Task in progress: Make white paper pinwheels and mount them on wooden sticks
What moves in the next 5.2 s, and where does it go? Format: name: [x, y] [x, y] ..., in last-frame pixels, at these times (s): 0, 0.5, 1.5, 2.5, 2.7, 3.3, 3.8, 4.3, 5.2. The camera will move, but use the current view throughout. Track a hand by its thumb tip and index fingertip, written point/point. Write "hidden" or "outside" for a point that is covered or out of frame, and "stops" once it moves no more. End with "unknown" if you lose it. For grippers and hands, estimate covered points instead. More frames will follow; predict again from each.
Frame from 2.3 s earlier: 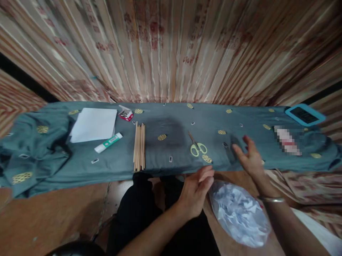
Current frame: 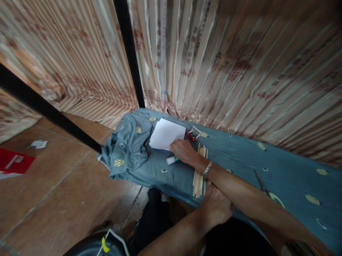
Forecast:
white square paper sheet: [169, 134] [205, 133] [241, 186] [259, 192] [240, 187] [236, 179] [233, 178] [231, 178] [236, 182]
left hand: [236, 197]/[242, 188] [237, 201]/[241, 196] [227, 196]/[237, 195] [239, 195]/[248, 195] [227, 197]/[233, 196] [238, 201]/[247, 189] [237, 206]/[238, 189] [235, 206]/[236, 190] [222, 206]/[225, 187]
right hand: [172, 149]/[173, 150] [224, 139]/[221, 145] [262, 209]/[252, 196] [279, 213]/[268, 203] [257, 211]/[246, 205] [248, 187]/[244, 176] [246, 184]/[239, 176] [241, 187]/[239, 177] [266, 202]/[263, 186]

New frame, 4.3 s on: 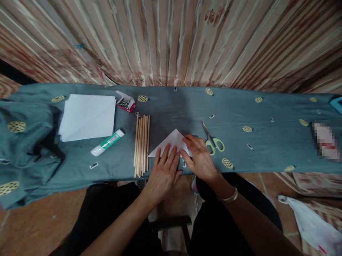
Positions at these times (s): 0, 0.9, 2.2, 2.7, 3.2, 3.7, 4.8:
white square paper sheet: [173, 144] [178, 147] [191, 155] [187, 155] [179, 155] [175, 154] [177, 157]
left hand: [180, 169]/[180, 153] [168, 174]/[167, 156] [194, 184]/[197, 166] [192, 186]/[194, 168] [181, 184]/[182, 165] [182, 185]/[186, 170] [172, 175]/[173, 156]
right hand: [182, 150]/[181, 140] [205, 154]/[203, 140] [216, 169]/[205, 160] [198, 161]/[195, 161] [179, 151]/[176, 153] [172, 150]/[170, 151] [172, 150]/[170, 150]

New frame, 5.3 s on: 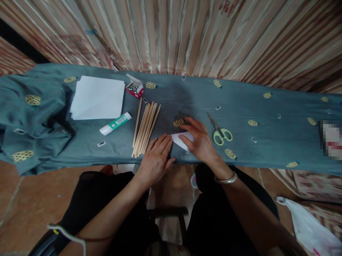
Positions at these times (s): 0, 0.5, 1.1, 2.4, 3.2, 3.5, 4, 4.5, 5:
left hand: [174, 158]/[174, 140] [174, 156]/[174, 141] [174, 156]/[175, 141] [175, 157]/[174, 141] [174, 157]/[174, 141] [176, 161]/[181, 145] stops
right hand: [181, 136]/[179, 128] [190, 163]/[187, 153] [191, 169]/[184, 150] [179, 164]/[181, 142] [179, 163]/[181, 142] [178, 163]/[180, 141] [181, 163]/[182, 140] [183, 164]/[189, 138] [188, 157]/[193, 134]

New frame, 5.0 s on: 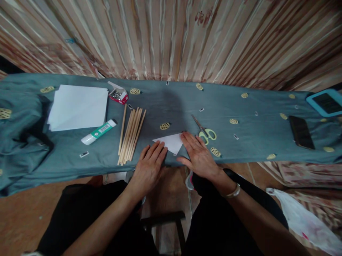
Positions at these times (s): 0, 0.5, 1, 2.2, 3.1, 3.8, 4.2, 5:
white square paper sheet: [172, 142] [172, 142] [169, 144] [181, 137] [182, 137] [167, 143] [170, 130] [167, 123]
left hand: [163, 165]/[167, 149] [163, 164]/[167, 150] [164, 154]/[155, 130] [168, 140]/[168, 131] [173, 142]/[173, 134] [168, 133]/[166, 132] [153, 127]/[151, 126] [144, 127]/[142, 131]
right hand: [175, 160]/[179, 137] [173, 165]/[176, 142] [168, 152]/[176, 129] [186, 127]/[185, 126] [187, 128]/[190, 120] [166, 138]/[166, 125] [184, 126]/[180, 126] [204, 124]/[201, 123]

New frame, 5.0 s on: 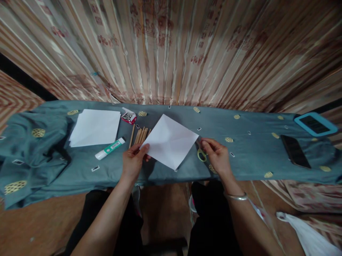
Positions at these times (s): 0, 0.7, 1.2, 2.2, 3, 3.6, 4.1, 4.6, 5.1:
white square paper sheet: [170, 142] [163, 131] [164, 128] [152, 128] stops
green-handled scissors: [202, 151] [200, 149] [195, 141] [181, 140] [171, 161] stops
left hand: [151, 146]/[149, 149] [147, 141]/[144, 142] [149, 137]/[146, 139] [156, 143]/[152, 145] stops
right hand: [202, 143]/[200, 142] [204, 156]/[203, 150] [198, 147]/[197, 145] [175, 146]/[175, 142] [171, 171]/[164, 164] stops

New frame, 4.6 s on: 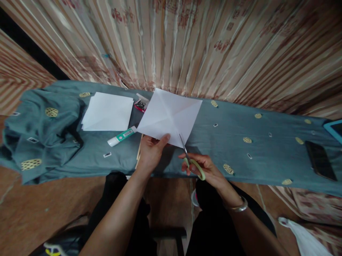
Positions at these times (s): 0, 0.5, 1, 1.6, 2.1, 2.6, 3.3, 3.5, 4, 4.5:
white square paper sheet: [170, 117] [170, 117] [169, 117] [175, 119] [177, 121] [179, 122] [180, 123] [180, 123] [180, 124] [167, 121]
green-handled scissors: [188, 156] [187, 156] [187, 156] [188, 156] [189, 155] [190, 154] [190, 154] [189, 153] [190, 154] [211, 151]
left hand: [172, 135]/[167, 134] [171, 135]/[166, 133] [171, 135]/[166, 134] [174, 137]/[170, 138] [177, 139]/[172, 139] [178, 140]/[174, 141] [180, 141]/[174, 142] [180, 141]/[175, 142] [180, 141]/[174, 138] [168, 138]/[164, 134]
right hand: [188, 167]/[178, 160] [187, 167]/[178, 159] [184, 167]/[179, 159] [185, 167]/[179, 158] [185, 166]/[180, 158] [184, 164]/[181, 161] [184, 164]/[181, 158] [185, 162]/[181, 158] [186, 163]/[181, 159] [210, 158]/[201, 154]

